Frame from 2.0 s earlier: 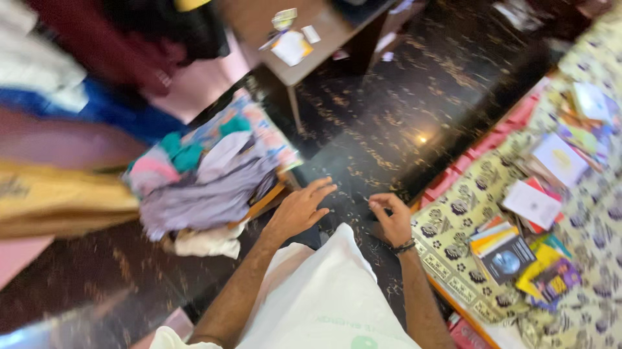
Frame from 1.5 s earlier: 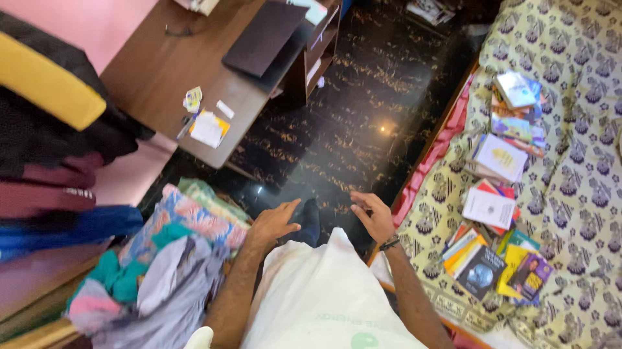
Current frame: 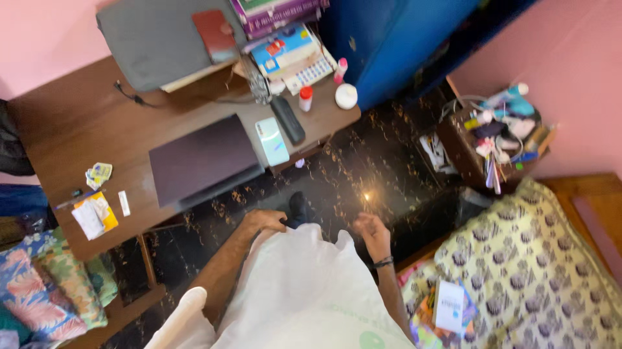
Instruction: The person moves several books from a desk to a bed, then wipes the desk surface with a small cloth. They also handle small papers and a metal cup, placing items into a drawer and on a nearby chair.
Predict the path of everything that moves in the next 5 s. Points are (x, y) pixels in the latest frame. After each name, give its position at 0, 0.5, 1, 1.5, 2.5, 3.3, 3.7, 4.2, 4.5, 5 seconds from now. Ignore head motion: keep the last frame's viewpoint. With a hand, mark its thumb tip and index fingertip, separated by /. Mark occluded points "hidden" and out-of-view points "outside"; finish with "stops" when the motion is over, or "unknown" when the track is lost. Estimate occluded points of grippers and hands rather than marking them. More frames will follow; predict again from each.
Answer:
small bottle with red cap: (305, 98) (305, 98) (305, 98) (290, 93) (268, 120) (289, 127) (286, 136) stops
wooden desk drawer: (299, 155) hidden hidden hidden (311, 113) (308, 117) (303, 125) stops
left hand: (286, 230)/(285, 217) (314, 141)/(306, 128) (319, 98)/(302, 80) (296, 83)/(283, 78) (273, 116)/(263, 106) (294, 124)/(283, 120) (292, 134)/(280, 136) (291, 139)/(277, 142) (291, 137)/(277, 143) (293, 136)/(283, 143)
right hand: (360, 222)/(360, 218) (370, 128)/(372, 115) (355, 81)/(359, 66) (320, 125)/(312, 113) (314, 145)/(307, 124) (332, 139)/(328, 137) (340, 130)/(335, 126) (344, 90)/(340, 89) (338, 49)/(343, 32) (331, 52)/(334, 37)

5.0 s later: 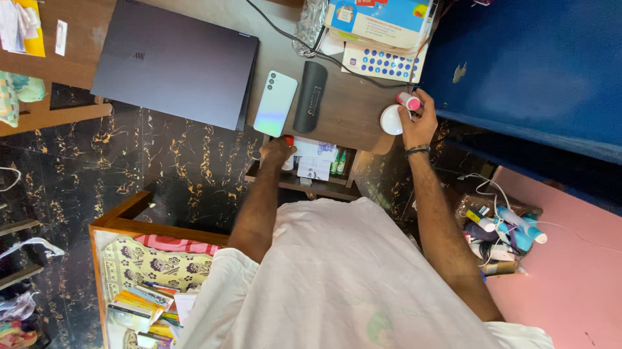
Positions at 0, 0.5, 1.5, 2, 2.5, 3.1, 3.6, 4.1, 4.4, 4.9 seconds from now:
small bottle with red cap: (289, 145) (289, 139) (267, 152) hidden hidden hidden hidden hidden hidden hidden
round white jar: (392, 120) (384, 131) (304, 157) (308, 154) hidden hidden hidden hidden hidden hidden
black glasses case: (310, 97) (310, 97) (310, 97) (310, 97) (310, 97) (310, 97) (310, 97) (294, 89) (285, 85) (289, 89)
clear plastic pouch with white cable: (311, 26) (311, 26) (311, 26) (311, 26) (311, 26) (311, 26) (311, 26) (305, 24) (296, 32) (263, 25)
left hand: (295, 148)/(280, 145) (293, 148)/(277, 140) (265, 170)/(257, 161) (274, 131)/(262, 121) (278, 123)/(267, 111) (276, 78)/(266, 63) (307, 47)/(286, 29) (319, 47)/(302, 31) (309, 38)/(307, 40) (278, 53)/(281, 42)
right hand: (400, 107)/(419, 90) (379, 133)/(402, 119) (320, 160)/(323, 143) (348, 177)/(349, 165) (352, 181)/(353, 168) (380, 163)/(405, 145) (342, 133)/(355, 120) (305, 114)/(328, 89) (300, 112)/(321, 87) (302, 108)/(326, 87)

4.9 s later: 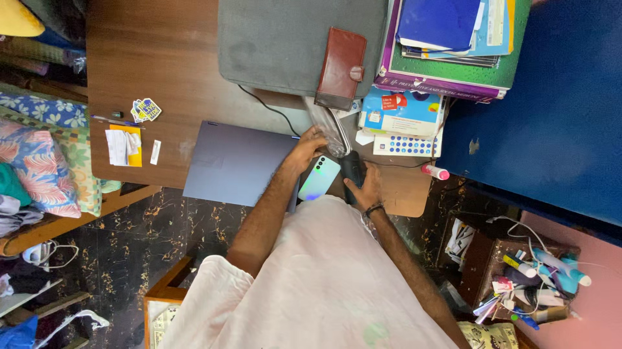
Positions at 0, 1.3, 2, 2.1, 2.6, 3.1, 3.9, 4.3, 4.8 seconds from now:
light blue smartphone: (319, 178) (319, 178) (319, 178) (325, 186) (339, 177) (333, 172) (345, 142) (348, 83) (360, 82)
black glasses case: (353, 174) (342, 183) (312, 65) (312, 52) (326, 51) stops
clear plastic pouch with white cable: (328, 126) (278, 43) stops
left hand: (327, 140)/(327, 129) (288, 107)/(267, 85) (312, 78)/(296, 59) (313, 64)/(295, 44) (345, 187)/(336, 156) (333, 182)/(346, 150) (353, 142)/(331, 102) (341, 129)/(329, 88) (342, 126)/(341, 83)
right hand: (346, 181)/(365, 162) (338, 194)/(355, 162) (340, 175)/(344, 157) (338, 185)/(343, 167) (345, 184)/(359, 169) (351, 189)/(356, 177) (354, 151)/(349, 146) (355, 105)/(357, 87) (366, 173)/(371, 161)

